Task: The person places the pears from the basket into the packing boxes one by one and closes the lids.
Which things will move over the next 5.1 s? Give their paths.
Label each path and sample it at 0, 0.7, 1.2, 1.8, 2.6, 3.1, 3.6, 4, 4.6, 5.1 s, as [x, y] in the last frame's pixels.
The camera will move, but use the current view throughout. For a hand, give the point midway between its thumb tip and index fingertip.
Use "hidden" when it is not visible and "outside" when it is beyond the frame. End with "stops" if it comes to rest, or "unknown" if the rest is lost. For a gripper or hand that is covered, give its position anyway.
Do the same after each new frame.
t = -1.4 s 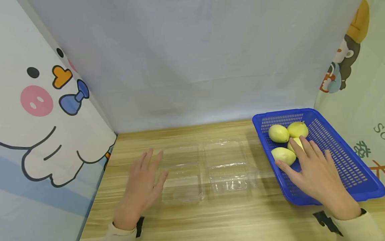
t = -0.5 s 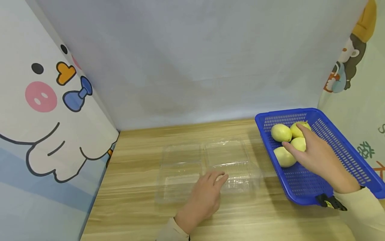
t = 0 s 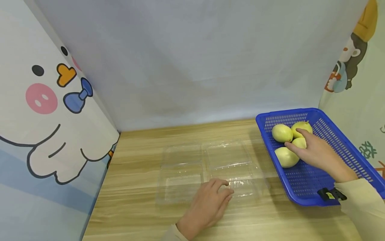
pale yellow pear: [287, 157] [287, 157] [285, 157] [284, 157] [291, 145] [281, 142] [259, 162] [249, 178] [246, 188] [246, 190]
left hand: [228, 190] [228, 198] [227, 201] [228, 201] [227, 201] stops
right hand: [284, 135] [274, 145] [274, 152] [274, 156] [281, 144] [270, 142] [250, 160] [240, 176] [238, 186] [239, 188]

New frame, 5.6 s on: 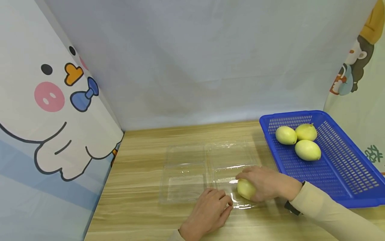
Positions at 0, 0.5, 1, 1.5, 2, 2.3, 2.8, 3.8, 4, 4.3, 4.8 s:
pale yellow pear: [308, 150] [308, 150] [308, 150] [308, 150] [307, 150] [304, 149] [303, 150] [303, 144] [302, 141] [302, 134] [289, 133]
right hand: [238, 186] [236, 176] [257, 146] [276, 134] [291, 140] [291, 145] [291, 148] [291, 142] [289, 139] [288, 132] [276, 130]

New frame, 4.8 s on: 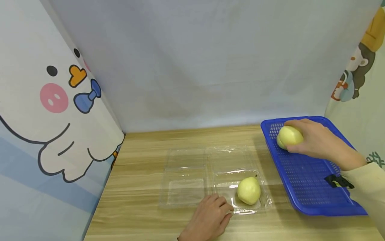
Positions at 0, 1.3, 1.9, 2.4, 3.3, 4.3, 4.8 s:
pale yellow pear: [291, 137] [269, 150] [250, 170] [236, 185] [226, 192] [226, 193] [228, 195]
right hand: [277, 135] [257, 148] [238, 167] [225, 182] [216, 190] [217, 190] [218, 178]

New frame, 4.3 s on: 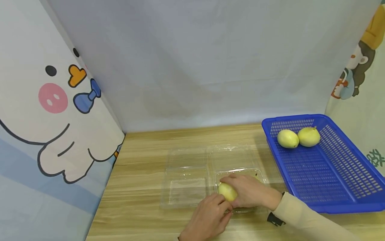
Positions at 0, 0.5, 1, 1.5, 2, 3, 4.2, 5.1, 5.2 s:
clear plastic clamshell box: [239, 181] [239, 181] [239, 182] [239, 182] [239, 181] [240, 182] [241, 183] [242, 190] [242, 190]
right hand: [218, 189] [220, 177] [223, 159] [227, 147] [228, 144] [230, 145] [241, 152] [254, 195] [254, 199]

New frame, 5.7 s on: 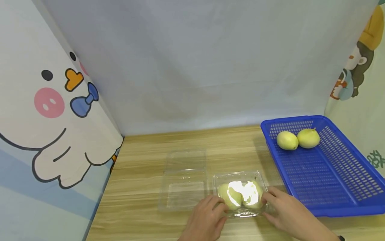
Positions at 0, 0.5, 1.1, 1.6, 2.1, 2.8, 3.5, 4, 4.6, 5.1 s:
left hand: [223, 209] [220, 210] [218, 206] [218, 206] [220, 209] [204, 207] [176, 208] [168, 207] stops
right hand: [256, 204] [256, 204] [259, 204] [253, 203] [255, 200] [259, 170] [273, 142] [284, 130] [293, 132] [297, 136]

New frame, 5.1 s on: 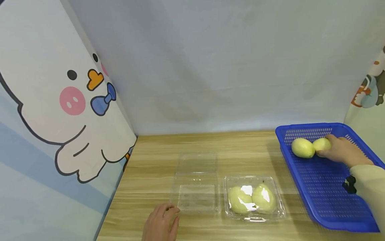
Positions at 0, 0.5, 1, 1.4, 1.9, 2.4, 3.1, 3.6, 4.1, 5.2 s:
pale yellow pear: [323, 147] [323, 147] [327, 143] [333, 133] [324, 116] [282, 124] [234, 154] [208, 188] [206, 197] [208, 194]
right hand: [315, 143] [314, 144] [317, 140] [323, 131] [312, 117] [272, 124] [228, 153] [204, 184] [202, 192] [221, 154]

